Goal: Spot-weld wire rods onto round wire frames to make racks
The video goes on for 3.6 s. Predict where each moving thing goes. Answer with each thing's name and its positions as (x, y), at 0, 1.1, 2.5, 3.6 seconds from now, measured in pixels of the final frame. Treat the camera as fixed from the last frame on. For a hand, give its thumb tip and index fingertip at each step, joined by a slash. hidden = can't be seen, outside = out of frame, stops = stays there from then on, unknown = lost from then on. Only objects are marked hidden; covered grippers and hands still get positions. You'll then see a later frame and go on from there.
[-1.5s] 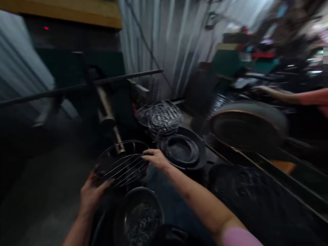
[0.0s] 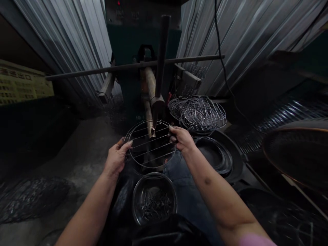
round wire rack: (151, 144) (148, 129) (147, 127) (145, 124)
left hand: (133, 141)/(129, 139) (138, 142)/(131, 140) (139, 135)/(130, 133) (136, 130)/(128, 127)
right hand: (167, 125)/(172, 130) (162, 185)/(156, 180) (157, 141)/(155, 141) (153, 136)/(153, 136)

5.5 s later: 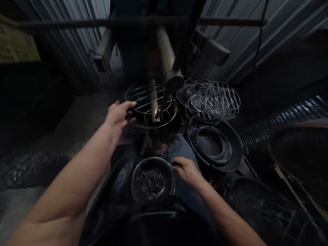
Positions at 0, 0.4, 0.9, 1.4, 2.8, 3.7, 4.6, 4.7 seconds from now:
left hand: (134, 105)/(125, 102) (136, 107)/(124, 104) (138, 108)/(125, 107) (141, 107)/(128, 104) (140, 105)/(130, 103) (135, 107)/(124, 106) (130, 104)/(122, 103) (129, 107)/(121, 105)
right hand: (177, 167)/(169, 164) (200, 169)/(194, 171) (195, 162)/(188, 165) (158, 121)/(154, 120) (169, 121)/(169, 116) (163, 122)/(158, 119) (152, 170)/(147, 167) (151, 185)/(147, 183)

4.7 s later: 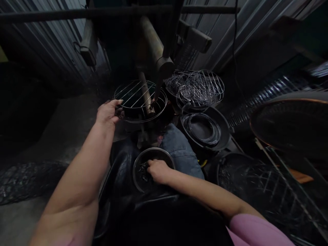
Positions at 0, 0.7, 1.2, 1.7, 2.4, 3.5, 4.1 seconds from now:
round wire rack: (140, 101) (143, 100) (144, 100) (144, 99) (143, 95) (145, 93) (146, 97)
left hand: (123, 101)/(115, 100) (129, 105)/(119, 107) (132, 106)/(122, 107) (135, 103)/(121, 106) (137, 101)/(122, 102) (137, 97)/(122, 96) (128, 95)/(118, 94)
right hand: (154, 173)/(150, 172) (165, 171)/(162, 172) (194, 159)/(192, 156) (189, 146)/(185, 149) (154, 110)/(151, 110) (155, 109)/(153, 109) (152, 160)/(148, 159)

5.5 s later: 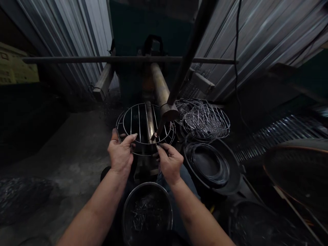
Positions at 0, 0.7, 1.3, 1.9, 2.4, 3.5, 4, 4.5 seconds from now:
left hand: (137, 134)/(125, 131) (138, 130)/(126, 128) (136, 128)/(122, 124) (131, 121)/(121, 118) (130, 123)/(121, 121) (136, 134)/(125, 132) (135, 134)/(124, 132) (136, 132)/(126, 131)
right hand: (158, 146)/(156, 146) (159, 144)/(158, 144) (157, 145)/(155, 145) (151, 182)/(146, 179) (154, 222)/(149, 217) (158, 148)/(155, 145) (155, 150)/(155, 148) (157, 145)/(156, 145)

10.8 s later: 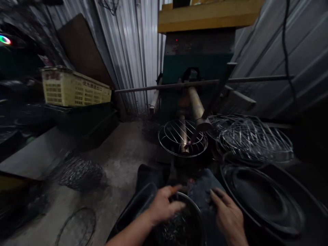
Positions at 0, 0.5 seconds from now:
left hand: (181, 202)/(181, 186) (169, 129)/(160, 127)
right hand: (208, 191)/(209, 189) (198, 162)/(196, 161)

